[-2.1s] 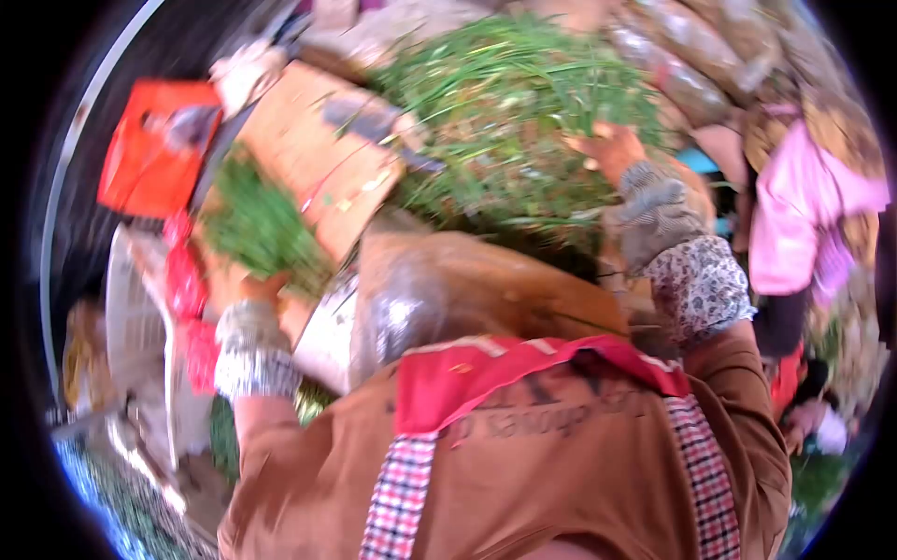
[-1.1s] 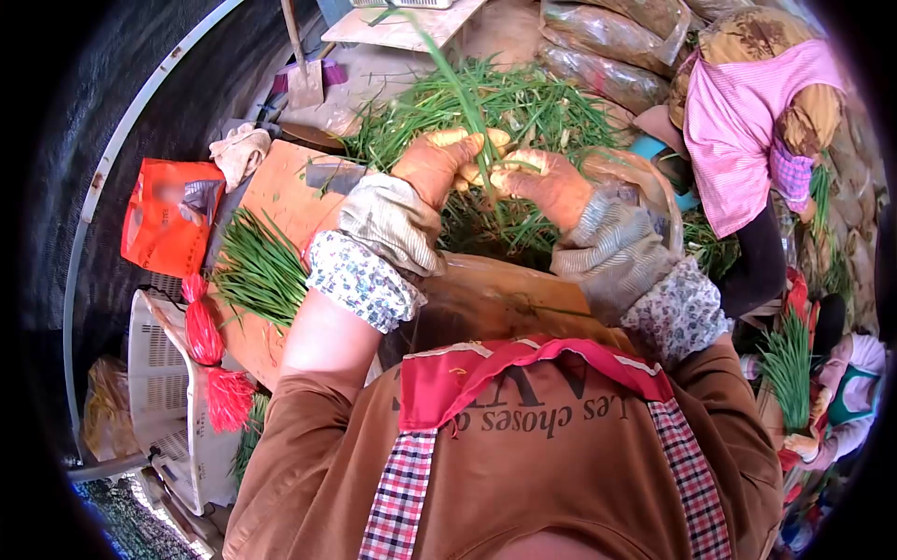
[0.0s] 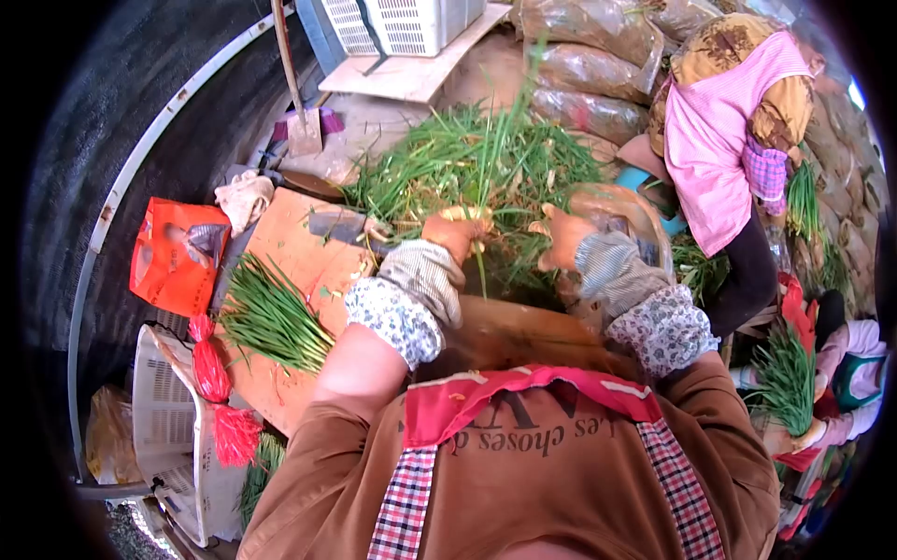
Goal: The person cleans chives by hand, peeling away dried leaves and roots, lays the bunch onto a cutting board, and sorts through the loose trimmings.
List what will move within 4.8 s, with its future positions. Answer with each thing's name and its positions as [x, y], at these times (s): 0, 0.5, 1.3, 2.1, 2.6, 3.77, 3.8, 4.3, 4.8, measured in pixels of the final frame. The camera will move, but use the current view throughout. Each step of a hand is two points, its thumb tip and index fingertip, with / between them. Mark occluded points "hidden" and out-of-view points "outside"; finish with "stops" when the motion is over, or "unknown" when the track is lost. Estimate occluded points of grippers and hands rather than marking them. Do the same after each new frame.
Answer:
long green chive stalk: [493, 154] [552, 145] [424, 147] [259, 289] hidden hidden hidden hidden hidden
clump of chive trimmings: hidden hidden hidden hidden hidden [495, 215] [495, 215] [531, 196] [650, 211]
left hand: [486, 223]/[486, 217] [498, 238]/[489, 238] [428, 157]/[431, 157] [253, 277]/[258, 278] [276, 338]/[275, 348] [463, 169]/[432, 131] [465, 170]/[436, 138] [518, 206]/[516, 198] [653, 274]/[660, 251]
right hand: [534, 260]/[539, 221] [529, 170]/[522, 170] [529, 238]/[524, 222] [497, 252]/[499, 220] [514, 260]/[512, 256] [532, 259]/[558, 282] [530, 255]/[551, 282] [531, 209]/[522, 228] [671, 220]/[660, 205]

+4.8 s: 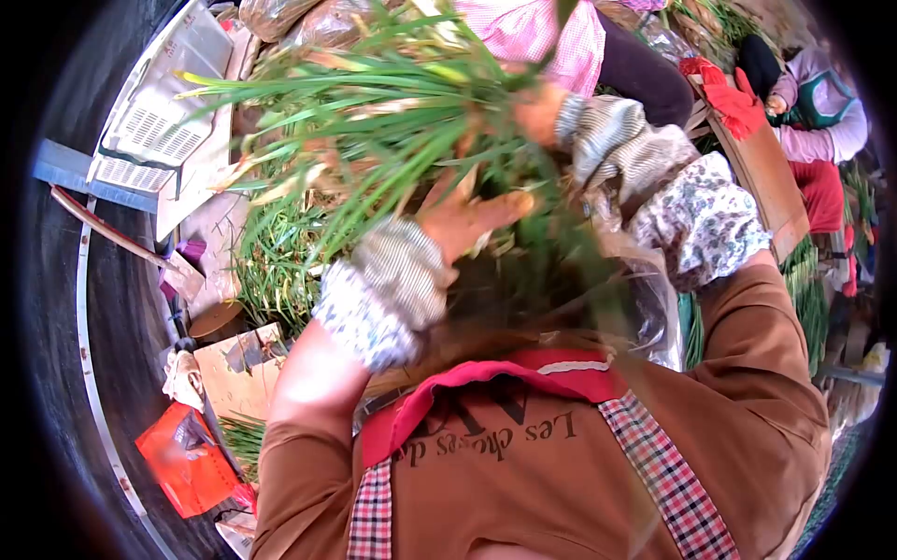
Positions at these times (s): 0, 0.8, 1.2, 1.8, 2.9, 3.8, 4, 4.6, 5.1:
translucent orange plastic bag with blue print: [603, 217] [496, 143] [505, 124] [490, 108] [469, 131] [469, 131] [469, 131] [469, 131] [478, 117]
clump of chive trimmings: [448, 140] [497, 198] [496, 197] [481, 163] hidden hidden hidden hidden hidden
clump of chive trimmings: hidden hidden hidden hidden [329, 227] [357, 221] [368, 208] [368, 132] [478, 166]
left hand: [500, 218]/[496, 174] [442, 142]/[445, 132] [444, 92]/[444, 92] [429, 54]/[430, 51] [271, 236]/[243, 237] [321, 231]/[308, 237] [355, 239]/[352, 243] [415, 244]/[418, 246] [347, 114]/[347, 114]
right hand: [486, 125]/[460, 119] [543, 221]/[525, 184] [522, 192]/[509, 180] [514, 153]/[503, 131] [401, 222]/[388, 196] [406, 218]/[406, 221] [384, 221]/[382, 225] [455, 137]/[447, 142] [522, 130]/[516, 134]

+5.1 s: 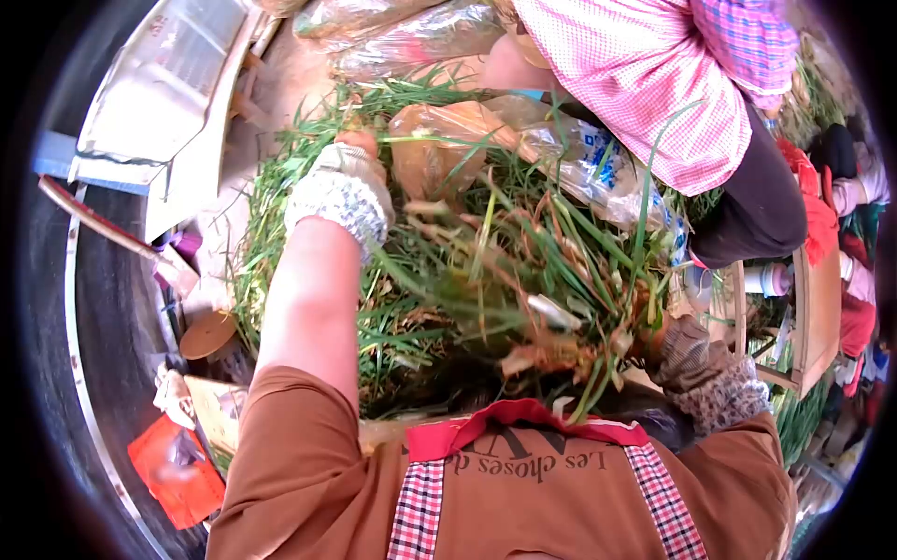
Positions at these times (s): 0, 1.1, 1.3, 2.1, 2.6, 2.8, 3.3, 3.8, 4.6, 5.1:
translucent orange plastic bag with blue print: [540, 168] [466, 170] [467, 191] [520, 212] [520, 212] [520, 212] [565, 213] [676, 307] [595, 264] [614, 233]
clump of chive trimmings: [540, 287] [479, 147] [510, 137] hidden hidden hidden hidden hidden hidden hidden
clump of chive trimmings: hidden hidden hidden [389, 344] [420, 299] [410, 290] [553, 373] [686, 300] hidden hidden
left hand: [365, 141]/[365, 141] [374, 87]/[383, 84] [289, 169]/[280, 153] [346, 322]/[305, 289] [411, 339]/[398, 298] [394, 325]/[387, 287] [482, 404]/[487, 364] [653, 286]/[666, 254] [486, 100]/[482, 81] [298, 311]/[281, 266]
right hand: [612, 254]/[601, 252] [508, 134]/[512, 131] [517, 140]/[521, 135] [427, 340]/[431, 347] [460, 368]/[466, 351] [607, 359]/[609, 358] [691, 364]/[680, 361] [768, 423]/[762, 378] [814, 367]/[821, 337] [815, 356]/[812, 339]

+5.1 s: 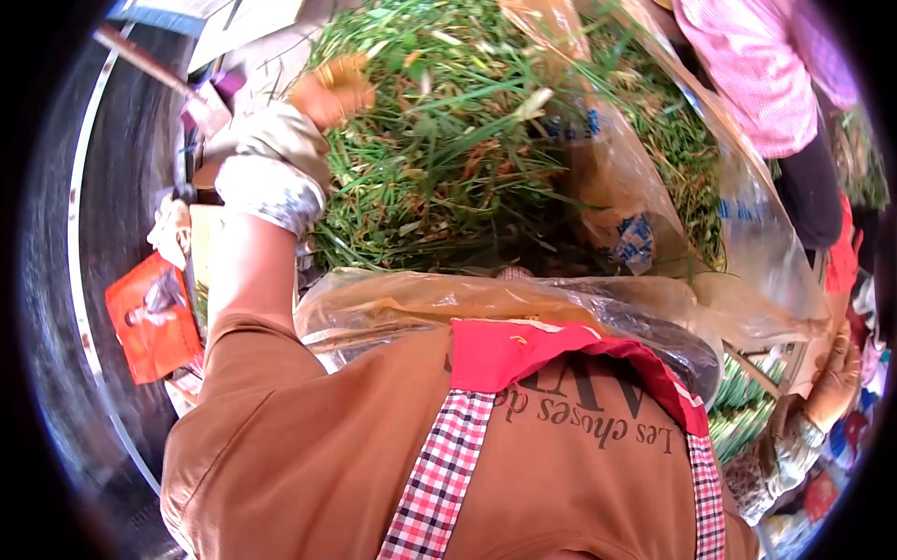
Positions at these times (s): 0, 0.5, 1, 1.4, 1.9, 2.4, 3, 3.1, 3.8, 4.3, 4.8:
translucent orange plastic bag with blue print: [666, 182] [677, 157] [677, 157] [677, 157] [677, 157] [669, 164] [672, 158] [715, 163] hidden [595, 0] [594, 33]
clump of chive trimmings: hidden [428, 105] [455, 109] [453, 110] [528, 145] [535, 156] [500, 162] [542, 190] [640, 84] [674, 71] [670, 93]
left hand: [380, 103]/[371, 63] [364, 71]/[317, 54] [402, 102]/[389, 94] [396, 106]/[381, 91] [519, 201]/[534, 220] outside outside outside outside outside outside
right hand: [836, 330]/[833, 320] [490, 163]/[514, 159] [496, 161]/[497, 152] [518, 156]/[528, 128] [502, 233]/[519, 205] [541, 239]/[546, 223] [574, 256]/[587, 222] [637, 270]/[654, 205] [730, 211]/[741, 127] [673, 67]/[675, 62] [618, 46]/[616, 31]

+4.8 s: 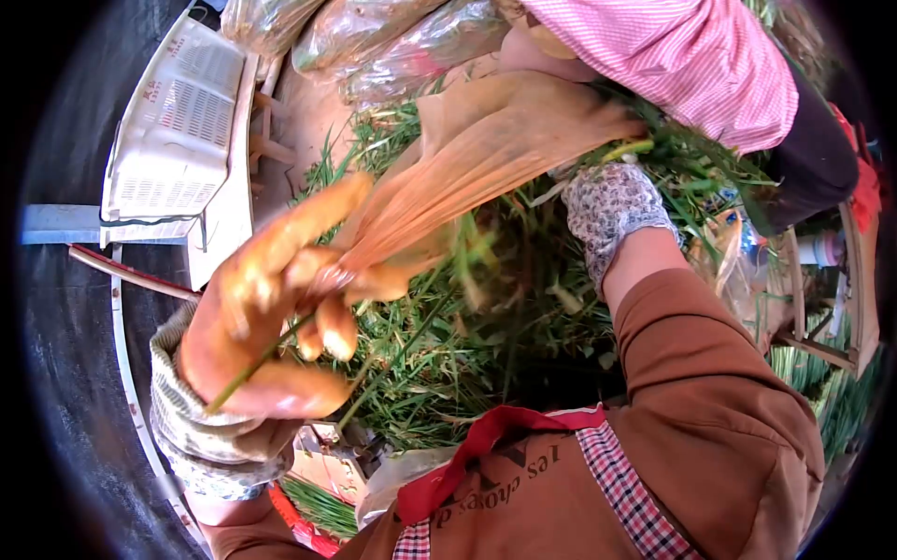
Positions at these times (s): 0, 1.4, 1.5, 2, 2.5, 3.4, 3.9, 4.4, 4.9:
translucent orange plastic bag with blue print: [505, 147] [593, 191] [594, 196] [644, 253] [712, 338] [635, 279] [656, 283] [642, 263] [581, 241]
clump of chive trimmings: hidden hidden hidden hidden hidden [461, 378] [630, 305] hidden hidden
left hand: [332, 375]/[345, 190] [442, 348]/[448, 321] [429, 332]/[434, 310] [323, 170]/[341, 169] [270, 16]/outside [197, 558]/[160, 515] [377, 255]/[230, 208] [456, 379]/[396, 236] [299, 281]/[307, 212]
right hand: [541, 130]/[531, 111] [695, 236]/[688, 239] [674, 265]/[673, 260] [760, 397]/[739, 395] unknown

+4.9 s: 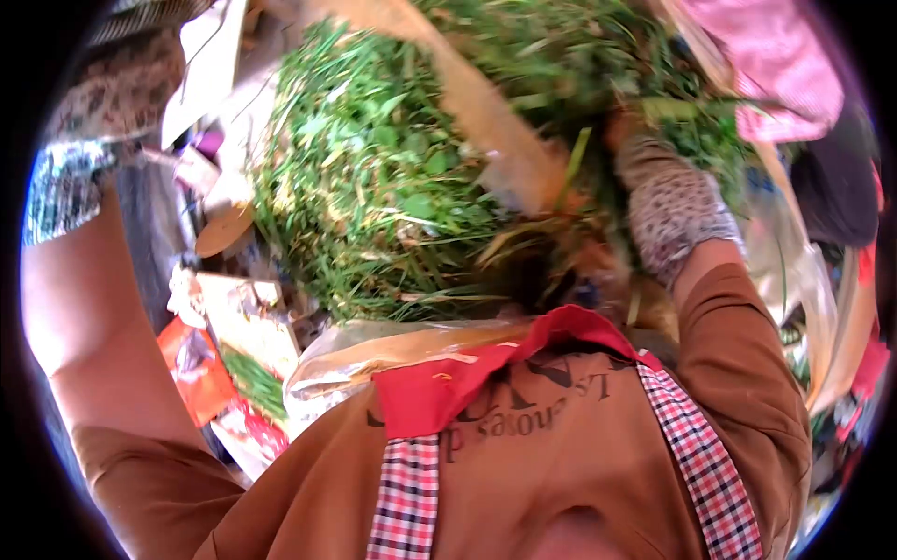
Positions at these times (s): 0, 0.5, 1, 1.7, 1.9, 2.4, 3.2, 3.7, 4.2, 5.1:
translucent orange plastic bag with blue print: [589, 126] [570, 109] [627, 115] [627, 115] [627, 115] [644, 90] [606, 144] [639, 79] stops
clump of chive trimmings: hidden hidden [412, 193] [370, 215] [366, 241] [395, 295] [665, 205] hidden hidden hidden
clump of chive trimmings: hidden hidden hidden hidden hidden hidden hidden [394, 216] [403, 162] [375, 264]
left hand: [232, 6]/outside [235, 205]/[235, 168] [376, 258]/[375, 250] [404, 282]/[415, 263] [433, 332]/[443, 310] [311, 23]/outside outside [356, 236]/[334, 240] [395, 217]/[392, 224] [424, 370]/[438, 305]
right hand: [610, 119]/[610, 98] [453, 219]/[440, 188] [450, 185]/[485, 151] [388, 283]/[388, 270] [377, 300]/[389, 282] [488, 448]/[499, 364] [721, 223]/[727, 210] [440, 257]/[481, 216] [432, 120]/[455, 114] [416, 321]/[409, 284]

